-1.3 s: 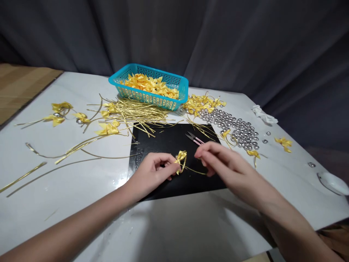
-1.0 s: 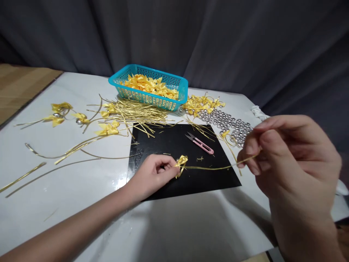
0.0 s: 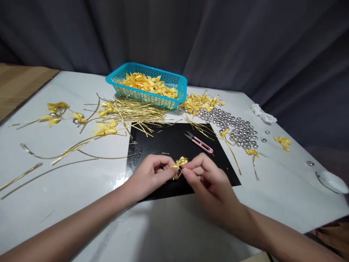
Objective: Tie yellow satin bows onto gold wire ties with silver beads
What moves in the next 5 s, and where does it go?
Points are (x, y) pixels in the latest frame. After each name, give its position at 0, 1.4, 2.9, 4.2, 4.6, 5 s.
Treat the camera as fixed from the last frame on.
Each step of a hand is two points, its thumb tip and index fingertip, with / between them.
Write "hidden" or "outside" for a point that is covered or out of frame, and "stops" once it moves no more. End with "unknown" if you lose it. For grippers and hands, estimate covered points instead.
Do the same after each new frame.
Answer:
thin gold wire tie: (179, 173) hidden (186, 178) (176, 174) (177, 174) (180, 178)
left hand: (182, 168)/(173, 179) (181, 164)/(173, 180) (182, 171)/(178, 183) (179, 159)/(174, 174) (178, 161)/(172, 176) (180, 170)/(176, 184)
right hand: (184, 168)/(186, 176) (178, 171)/(193, 176) (185, 167)/(187, 173) (190, 172)/(180, 173) (191, 170)/(184, 172) (180, 164)/(183, 169)

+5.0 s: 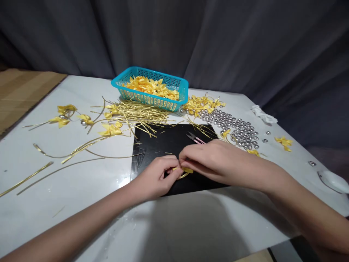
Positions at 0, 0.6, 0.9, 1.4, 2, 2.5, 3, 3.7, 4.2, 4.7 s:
yellow satin bow with silver bead: (183, 170) (184, 166) (182, 162) (182, 159) (182, 159) (182, 159) (183, 162) (174, 161) (179, 160) (179, 162)
thin gold wire tie: (184, 175) (182, 174) (183, 169) (178, 171) (177, 172) (179, 170) (183, 172) (182, 172) (182, 167) (185, 152)
left hand: (184, 168)/(179, 181) (183, 166)/(179, 179) (181, 162)/(177, 174) (180, 158)/(176, 171) (181, 159)/(176, 173) (183, 160)/(176, 173) (183, 162)/(176, 175) (179, 161)/(174, 173) stops
right hand: (184, 162)/(186, 167) (182, 157)/(182, 160) (190, 157)/(189, 161) (189, 170)/(182, 171) (185, 171)/(179, 169) (185, 166)/(187, 169) (188, 160)/(186, 150) (176, 155)/(178, 158) (182, 134)/(184, 141) (195, 125)/(196, 127)

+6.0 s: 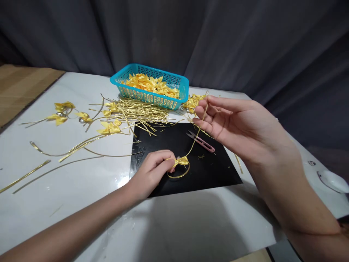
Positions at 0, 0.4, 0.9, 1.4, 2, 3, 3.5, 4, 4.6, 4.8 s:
yellow satin bow with silver bead: (181, 162) (182, 163) (181, 164) (183, 163) (183, 160) (181, 168) (181, 168) (182, 170) (182, 172) (181, 168)
thin gold wire tie: (194, 142) (199, 144) (200, 147) (195, 140) (196, 137) (192, 138) (187, 139) (184, 148) (184, 160) (191, 160)
left hand: (175, 158)/(169, 173) (179, 158)/(171, 174) (180, 163)/(172, 175) (179, 155)/(173, 175) (179, 158)/(173, 174) (176, 174)/(190, 166) (187, 168)/(187, 162) (185, 171)/(188, 157) (186, 172)/(190, 159) (185, 168)/(187, 159)

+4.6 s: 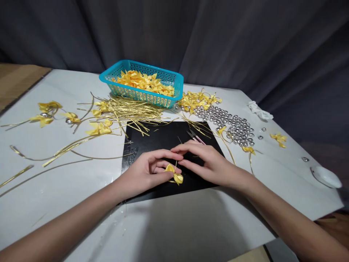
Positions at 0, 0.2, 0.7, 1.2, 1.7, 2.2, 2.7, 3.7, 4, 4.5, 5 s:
yellow satin bow with silver bead: (174, 174) (173, 170) (169, 158) (175, 157) (168, 158) (170, 152) (171, 154) (176, 159) (177, 159) (169, 153) (172, 156)
thin gold wire tie: (177, 161) (184, 161) (204, 162) (210, 176) (173, 174) (180, 166) (176, 169) hidden hidden (174, 161) (176, 161)
left hand: (179, 174)/(183, 160) (178, 170)/(180, 160) (171, 158)/(174, 156) (174, 159)/(173, 156) (176, 161)/(173, 155) (172, 155)/(167, 151) (174, 156)/(169, 153) (177, 162)/(176, 159) (176, 158)/(176, 161) (167, 151)/(166, 158) (170, 153)/(170, 158)
right hand: (181, 163)/(172, 154) (193, 160)/(187, 162) (242, 169)/(238, 174) (252, 193)/(247, 194) (173, 160)/(171, 159) (186, 147)/(182, 156) (177, 156)/(176, 165) (174, 163)/(185, 176) (175, 165)/(182, 177) (181, 163)/(179, 167) (184, 155)/(185, 159)

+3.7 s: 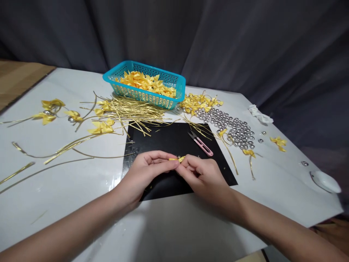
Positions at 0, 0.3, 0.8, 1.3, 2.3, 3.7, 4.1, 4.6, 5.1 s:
yellow satin bow with silver bead: (177, 159) (179, 159) (170, 153) (173, 156) (172, 163) (171, 158) (172, 157) (172, 157) (173, 166)
thin gold wire tie: hidden hidden (176, 162) (178, 162) (179, 172) (177, 164) (177, 164) (177, 165) (178, 162)
left hand: (179, 162)/(177, 160) (178, 158)/(178, 161) (169, 151)/(168, 158) (172, 153)/(171, 158) (177, 159)/(175, 162) (178, 158)/(160, 159) (175, 157)/(154, 162) (174, 157)/(153, 163) (178, 166)/(158, 166)
right hand: (176, 164)/(187, 177) (176, 165)/(184, 178) (182, 163)/(180, 168) (186, 156)/(187, 160) (182, 162)/(180, 166) (184, 162)/(180, 164) (187, 166)/(180, 167) (188, 169)/(181, 174) (186, 162)/(182, 164)

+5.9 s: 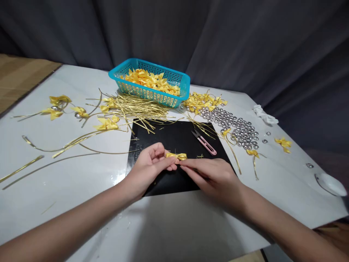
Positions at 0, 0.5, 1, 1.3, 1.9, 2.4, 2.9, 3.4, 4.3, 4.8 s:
yellow satin bow with silver bead: (176, 156) (177, 155) (179, 157) (180, 157) (176, 158) (178, 163) (182, 164) (182, 165) (179, 163) (179, 162)
thin gold wire tie: hidden hidden (176, 172) (190, 169) (181, 160) (192, 155) (185, 156) (188, 151) (194, 150) (205, 153)
left hand: (181, 157)/(160, 159) (180, 156)/(159, 158) (180, 157)/(163, 157) (181, 158)/(163, 158) (182, 160)/(166, 159) (187, 166)/(167, 162) (188, 167)/(166, 162) (187, 167)/(166, 162) (182, 164)/(164, 161) (181, 163)/(163, 161)
right hand: (187, 167)/(177, 166) (182, 169)/(175, 162) (182, 168)/(179, 165) (183, 164)/(187, 160) (184, 158)/(183, 159) (177, 163)/(182, 163) (183, 146)/(185, 150) (192, 132)/(194, 136) (200, 122)/(202, 124) (219, 118)/(219, 119)

